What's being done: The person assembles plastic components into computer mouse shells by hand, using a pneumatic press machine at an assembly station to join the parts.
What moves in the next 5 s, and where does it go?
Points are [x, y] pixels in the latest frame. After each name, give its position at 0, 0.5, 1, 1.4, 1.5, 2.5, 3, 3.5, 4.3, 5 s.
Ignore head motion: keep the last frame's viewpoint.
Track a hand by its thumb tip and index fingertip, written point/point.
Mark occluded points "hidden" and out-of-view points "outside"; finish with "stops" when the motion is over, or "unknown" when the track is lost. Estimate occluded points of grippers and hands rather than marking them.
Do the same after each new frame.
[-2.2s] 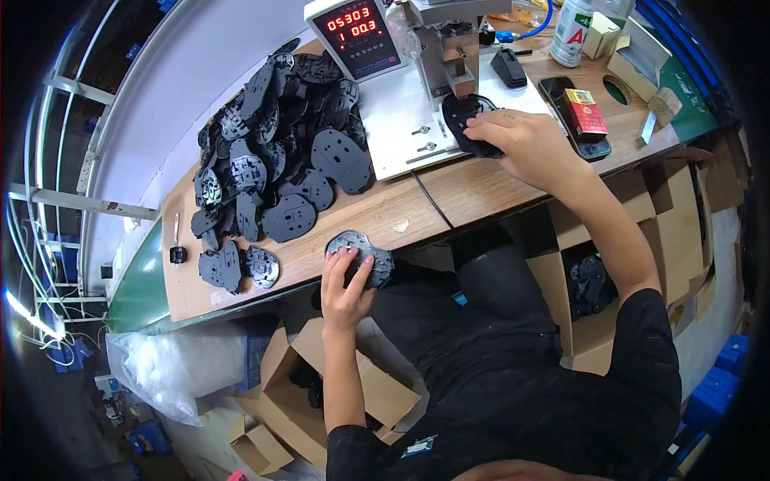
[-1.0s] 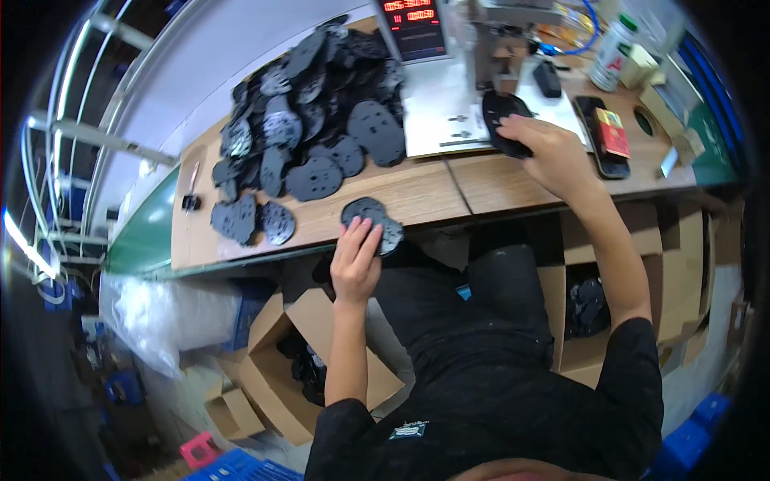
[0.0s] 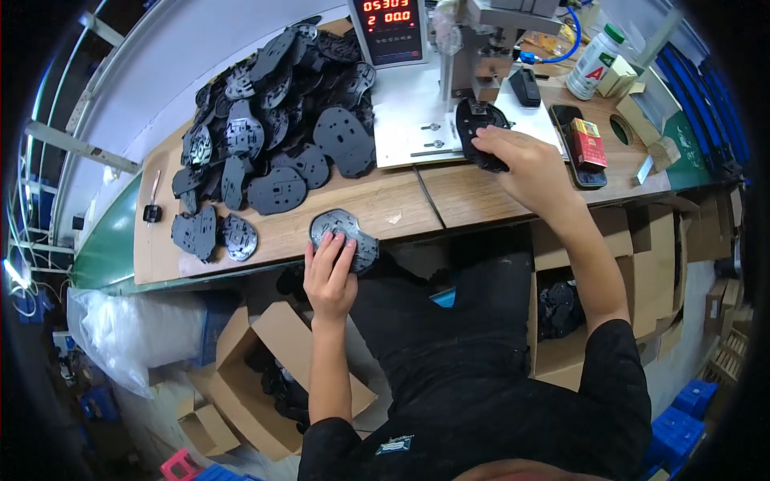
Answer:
black plastic mouse base: [484, 133] [485, 133] [479, 137] [489, 130] [508, 138] hidden hidden hidden hidden hidden
black plastic mouse base: [344, 240] [342, 243] [341, 241] [385, 224] [423, 208] [480, 139] [492, 132] [491, 134] [481, 136] [471, 136]
black plastic mouse base: [239, 237] [239, 237] [239, 237] [239, 237] [239, 237] [239, 237] [239, 237] [243, 242] [247, 231] [405, 194]
left hand: [341, 266]/[352, 243] [342, 271]/[350, 248] [341, 269]/[348, 246] [380, 243]/[390, 228] [408, 229]/[421, 214] [460, 156]/[486, 142] [455, 175]/[480, 156] [275, 264]/[251, 243] [248, 249]/[237, 240] [378, 205]/[391, 191]
right hand: [503, 162]/[481, 141] [508, 159]/[486, 140] [490, 167]/[478, 148] [504, 160]/[493, 138] [519, 165]/[510, 141] [551, 224]/[552, 189] [511, 168]/[496, 128] [513, 164]/[495, 128] [497, 173]/[490, 137] [484, 168]/[482, 147]

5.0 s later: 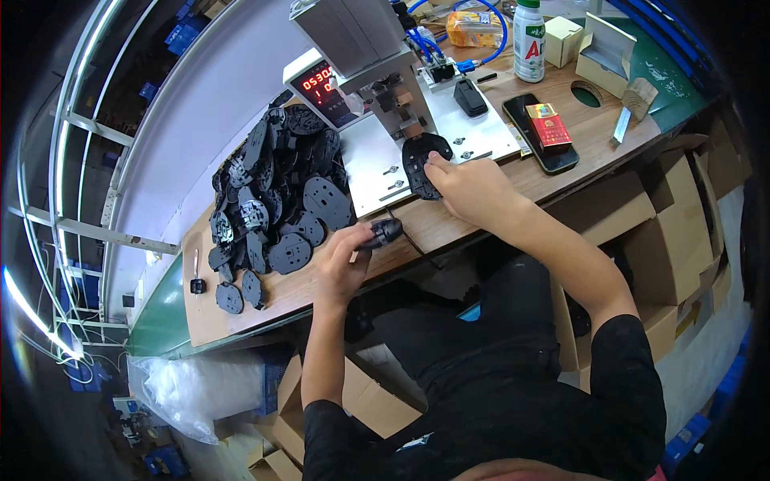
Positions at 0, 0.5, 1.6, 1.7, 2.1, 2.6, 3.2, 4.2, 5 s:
black plastic mouse base: [427, 165] [430, 164] [433, 163] [435, 163] [435, 164] [434, 165] [532, 306] [517, 313] [531, 325]
black plastic mouse base: [380, 234] [374, 246] [368, 238] [369, 238] [367, 239] [366, 233] [431, 164] stops
left hand: [366, 247]/[368, 235] [370, 265]/[373, 246] [366, 258]/[368, 240] [366, 258]/[368, 241] [366, 259]/[365, 241] [365, 245]/[364, 231] [427, 186]/[437, 168] [413, 191]/[435, 169] [450, 291]/[458, 270]
right hand: [448, 189]/[440, 171] [453, 192]/[438, 167] [456, 192]/[438, 166] [457, 192]/[440, 166] [457, 193]/[441, 166] [461, 195]/[440, 166] [536, 322]/[532, 304] [516, 302]/[515, 299] [527, 317]/[528, 311]

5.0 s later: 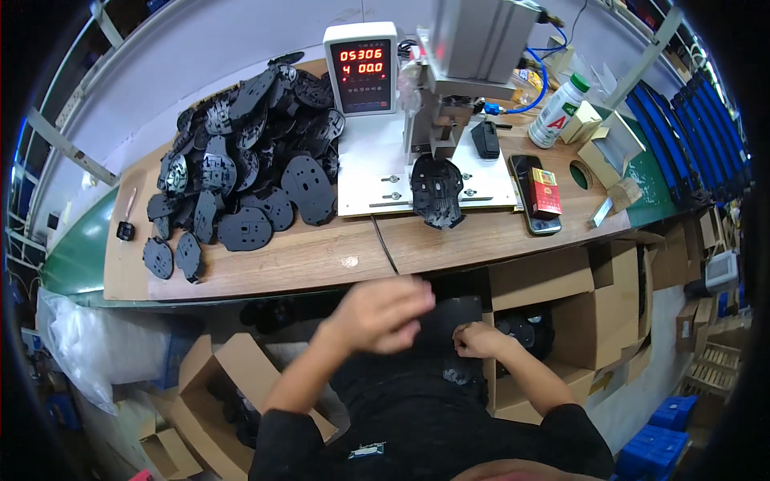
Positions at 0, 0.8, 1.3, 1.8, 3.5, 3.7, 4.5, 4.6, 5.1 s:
black plastic mouse base: [462, 361] [460, 335] [470, 332] hidden [453, 341] hidden hidden hidden hidden
black plastic mouse base: [437, 191] [437, 191] [437, 191] [437, 191] [468, 357] hidden hidden hidden hidden
black plastic mouse base: [188, 256] [188, 256] [188, 256] [188, 256] [188, 256] [188, 256] [194, 281] [224, 289] [388, 348]
left hand: [415, 316]/[433, 299] [458, 336]/[461, 342] [458, 319]/[457, 315] [456, 316]/[454, 315] [437, 354]/[444, 342] [413, 348]/[424, 336] [205, 306]/[196, 280] [238, 320]/[230, 297] [248, 316]/[245, 303]
right hand: [460, 352]/[461, 347] [531, 285]/[535, 282] [547, 73]/[530, 77] [557, 70]/[533, 71] [476, 351]/[472, 340] [552, 344]/[542, 339] [484, 318]/[478, 311] [423, 320]/[419, 310] [379, 356]/[375, 341]

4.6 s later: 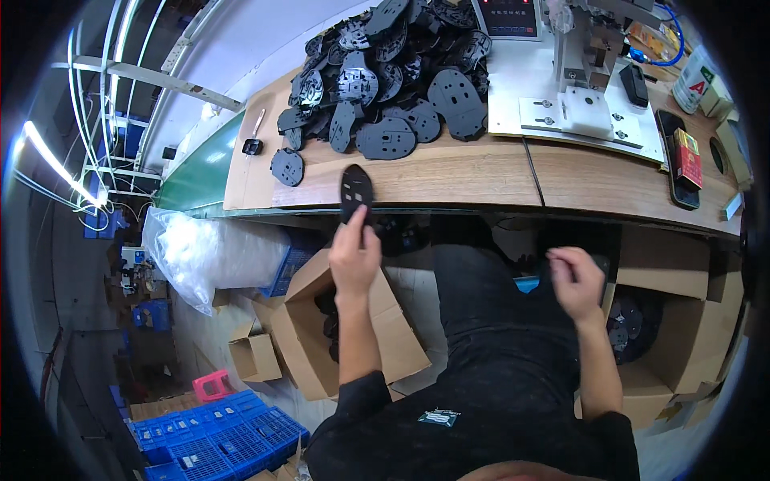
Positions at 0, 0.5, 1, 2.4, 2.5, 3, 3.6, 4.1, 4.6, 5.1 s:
black plastic mouse base: [356, 196] [514, 289] [566, 309] [586, 122] [586, 123] [583, 121] [585, 123] [613, 121] [669, 339] hidden
black plastic mouse base: [286, 167] [286, 167] [306, 165] [303, 179] [301, 175] [389, 185] [466, 193] [549, 162] [590, 124] [598, 124]
left hand: [366, 230]/[362, 206] [378, 228]/[376, 215] [316, 160]/[291, 161] [286, 173]/[289, 171] [284, 178]/[286, 175] [382, 206]/[382, 188] [446, 221]/[464, 197] [517, 179]/[542, 165] [559, 141]/[587, 126] [562, 142]/[589, 127]
right hand: [555, 268]/[554, 256] [502, 296]/[502, 278] [556, 314]/[559, 299] [596, 149]/[591, 136] [595, 149]/[591, 137] [593, 153]/[585, 132] [592, 152]/[586, 133] [623, 153]/[619, 129] [667, 331]/[675, 326] [613, 193]/[623, 143]

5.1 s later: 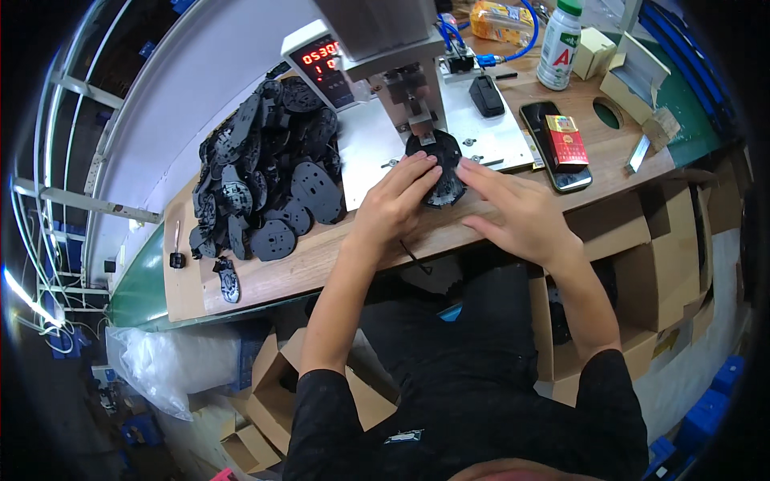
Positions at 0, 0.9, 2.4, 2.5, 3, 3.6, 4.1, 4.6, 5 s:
black plastic mouse base: [436, 168] [446, 165] [573, 298] hidden hidden hidden hidden hidden hidden
black plastic mouse base: [227, 280] [238, 283] [433, 168] [438, 168] [429, 168] [433, 167] [430, 170] [464, 179] [577, 311]
black plastic mouse base: [316, 192] [316, 192] [316, 192] [316, 192] [316, 192] [324, 198] [305, 197] [381, 197] [432, 163]
left hand: [416, 193]/[436, 169] [249, 282]/[234, 272] [423, 199]/[425, 193] [424, 199]/[428, 194] [416, 202]/[423, 193] [309, 210]/[339, 184] [303, 222]/[316, 208] [368, 222]/[369, 215] [421, 187]/[426, 177]
right hand: [475, 223]/[466, 176] [474, 195]/[448, 159] [575, 308]/[584, 291] [557, 288]/[563, 267] [450, 207]/[436, 171] [453, 207]/[441, 172] [446, 208]/[441, 174] [478, 205]/[470, 175] [566, 319]/[571, 312]

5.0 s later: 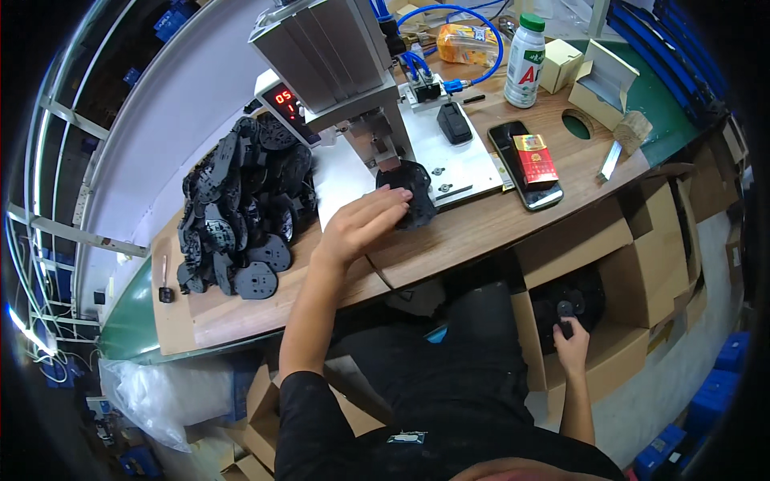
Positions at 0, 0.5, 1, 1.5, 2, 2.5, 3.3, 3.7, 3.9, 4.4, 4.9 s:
black plastic mouse base: [407, 192] [411, 195] [411, 194] [417, 193] [414, 193] [423, 191] [576, 307] hidden hidden hidden hidden
black plastic mouse base: [254, 281] [254, 281] [254, 281] [255, 283] [260, 299] [283, 288] [408, 198] [404, 198] [407, 196] stops
left hand: [397, 216]/[402, 207] [396, 223]/[417, 205] [397, 224]/[411, 206] [285, 281]/[274, 266] [270, 301]/[234, 298] [272, 293]/[260, 294] [400, 219]/[398, 218] [391, 222]/[396, 216] [395, 221]/[399, 214] [393, 222]/[398, 214] [400, 222]/[404, 217]
right hand: [555, 328]/[560, 320] [480, 267]/[474, 237] [436, 224]/[418, 195] [443, 225]/[424, 196] [437, 225]/[419, 196] [444, 215]/[433, 190] [578, 312]/[584, 298] [445, 248]/[430, 208] [429, 236]/[410, 193] [428, 230]/[410, 192] [433, 217]/[419, 191]

